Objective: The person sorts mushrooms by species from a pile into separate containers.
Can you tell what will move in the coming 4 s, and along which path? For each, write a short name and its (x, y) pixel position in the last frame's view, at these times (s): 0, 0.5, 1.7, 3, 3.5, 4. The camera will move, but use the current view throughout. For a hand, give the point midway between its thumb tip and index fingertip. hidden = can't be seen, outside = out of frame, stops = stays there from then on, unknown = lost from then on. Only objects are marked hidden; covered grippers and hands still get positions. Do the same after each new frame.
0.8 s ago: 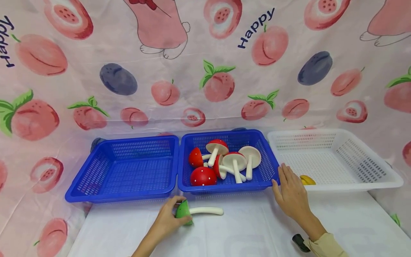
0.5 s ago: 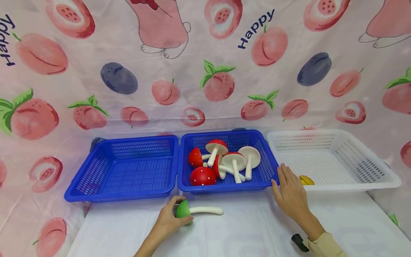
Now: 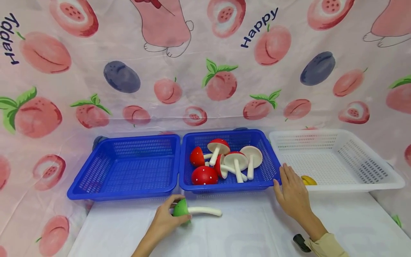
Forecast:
green-capped toy mushroom with long white stem: (193, 211) (189, 211) (170, 190) (151, 172) (142, 171) (138, 173)
left hand: (190, 206) (187, 205) (167, 181) (144, 164) (134, 163) (132, 165)

